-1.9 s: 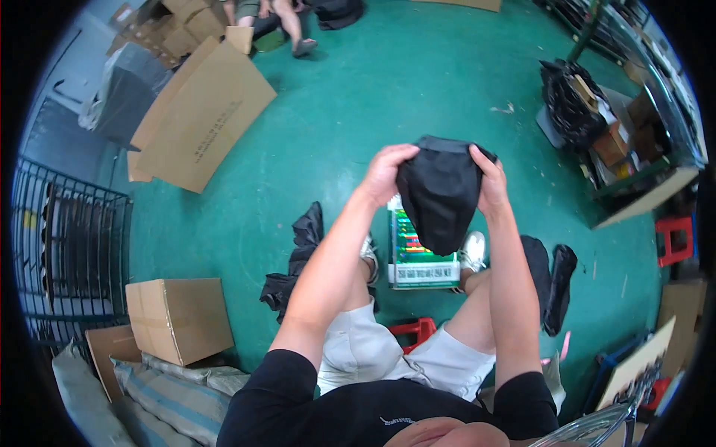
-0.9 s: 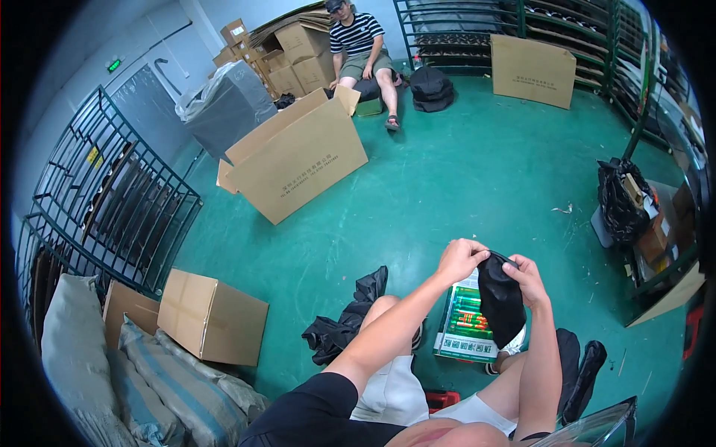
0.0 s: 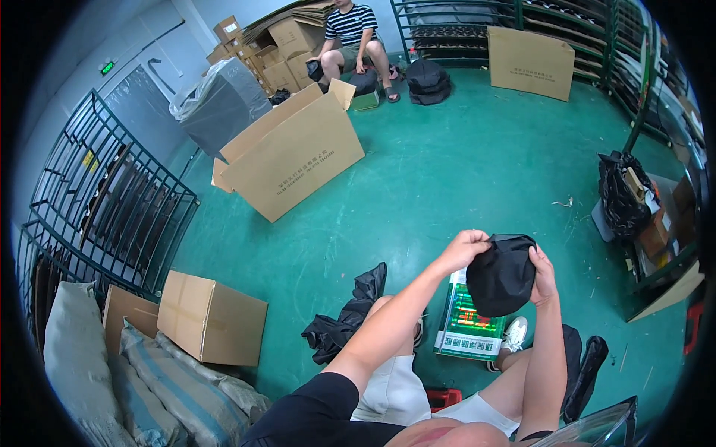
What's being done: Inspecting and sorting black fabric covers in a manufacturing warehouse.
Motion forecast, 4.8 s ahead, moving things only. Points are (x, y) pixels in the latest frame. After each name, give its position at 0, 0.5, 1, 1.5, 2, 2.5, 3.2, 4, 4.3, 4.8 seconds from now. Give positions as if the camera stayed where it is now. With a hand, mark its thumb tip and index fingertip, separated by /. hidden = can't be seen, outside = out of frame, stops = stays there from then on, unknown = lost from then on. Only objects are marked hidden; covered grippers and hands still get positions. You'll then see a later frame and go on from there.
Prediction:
black fabric cover: (500, 275) (487, 281) (493, 285) (488, 284) (491, 267) (488, 284) (491, 257) (500, 259) (504, 266) (517, 256)
left hand: (489, 246)/(490, 249) (475, 225)/(483, 240) (477, 239)/(483, 248) (465, 244)/(479, 245) (449, 244)/(472, 233) (454, 245)/(473, 234) (447, 229)/(464, 209) (458, 224)/(474, 208) (455, 221)/(473, 216) (478, 246)/(485, 247)
right hand: (532, 248)/(520, 241) (528, 277)/(515, 265) (535, 289)/(518, 273) (536, 272)/(518, 258) (535, 263)/(515, 252) (536, 289)/(517, 258) (564, 275)/(532, 239) (566, 251)/(555, 235) (567, 251)/(559, 235) (578, 246)/(565, 232)

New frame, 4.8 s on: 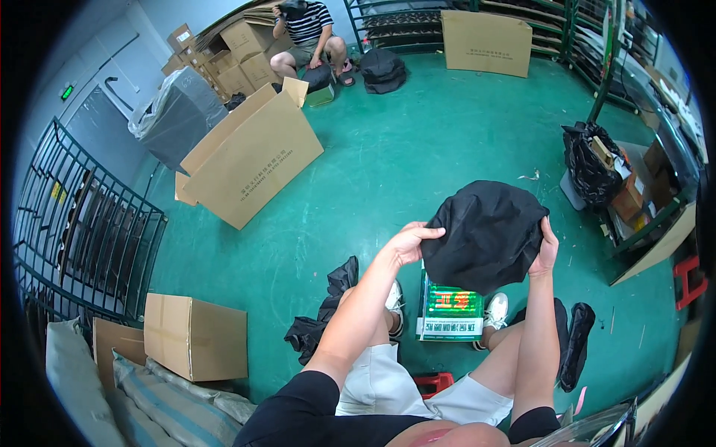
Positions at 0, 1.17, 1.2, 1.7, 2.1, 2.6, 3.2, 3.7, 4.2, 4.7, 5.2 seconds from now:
black fabric cover: (484, 235) (415, 221) (418, 221) (437, 215) (426, 214) (441, 216) (439, 215) (438, 218) (433, 215) (454, 235) (468, 233)
left hand: (442, 230)/(450, 229) (415, 208)/(403, 179) (414, 208)/(402, 180) (416, 207)/(407, 182) (419, 204)/(412, 180) (423, 207)/(420, 182) (424, 205)/(422, 180) (421, 207)/(421, 184) (412, 199)/(423, 179) (403, 203)/(431, 194) (421, 224)/(431, 193)
right hand: (546, 218)/(531, 205) (521, 260)/(533, 261) (517, 300)/(535, 304) outside (601, 430)/(575, 436) (539, 435)/(536, 431) (559, 440)/(563, 432) (566, 441)/(565, 420) (517, 192)/(512, 193) (491, 208)/(471, 212) (527, 213)/(527, 208)

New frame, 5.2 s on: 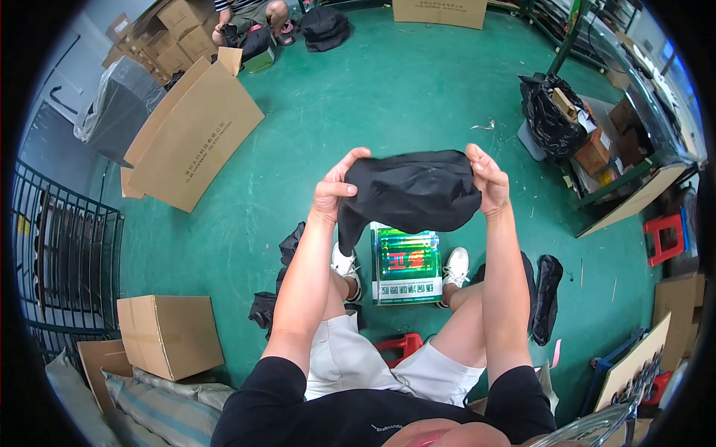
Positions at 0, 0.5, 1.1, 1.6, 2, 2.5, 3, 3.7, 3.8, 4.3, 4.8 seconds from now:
black fabric cover: (409, 192) (419, 199) (407, 199) (413, 190) (422, 187) (418, 177) (411, 181) (419, 181) (419, 184) (422, 168) (420, 180)
left hand: (354, 186)/(365, 150) (375, 191)/(382, 177) (357, 152)/(373, 164) (343, 149)/(363, 150) (352, 150)/(371, 159) (360, 157)/(379, 146) (361, 153)/(376, 155) (377, 164)/(374, 149) (380, 165)/(379, 152) (384, 160)/(377, 148) (377, 162)/(380, 156)
right hand: (478, 167)/(478, 161) (460, 173)/(459, 163) (450, 189)/(442, 180) (472, 171)/(454, 144) (481, 168)/(473, 140) (495, 149)/(476, 134) (475, 150)/(448, 158) (465, 156)/(469, 139) (461, 158)/(467, 135) (469, 157)/(479, 131) (467, 154)/(479, 128)

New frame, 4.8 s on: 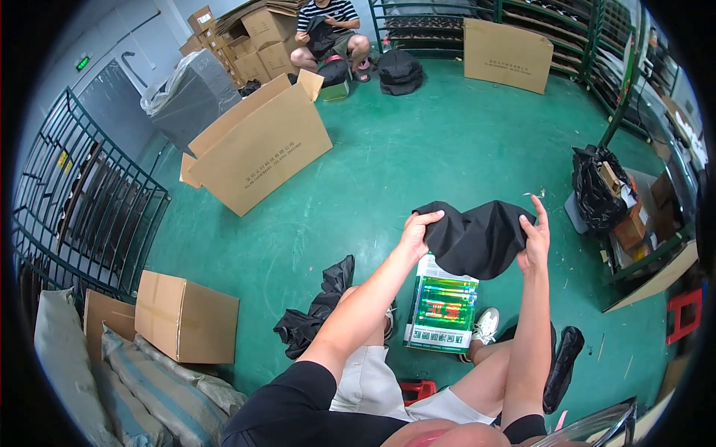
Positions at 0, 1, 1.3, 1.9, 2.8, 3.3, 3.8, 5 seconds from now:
black fabric cover: (474, 237) (482, 234) (480, 238) (465, 219) (457, 211) (460, 216) (478, 207) (443, 295)
left hand: (440, 213)/(443, 208) (436, 204)/(431, 186) (448, 211)/(438, 190) (460, 198)/(460, 181) (423, 185)/(423, 170) (421, 186)/(422, 177) (434, 184)/(435, 175) (404, 305)/(399, 305)
right hand: (519, 219)/(532, 196) (529, 220)/(531, 206) (527, 224)/(528, 208) (529, 202)/(533, 196) (458, 230)/(450, 229) (510, 213)/(507, 220) (527, 194)/(525, 194) (469, 330)/(470, 334)

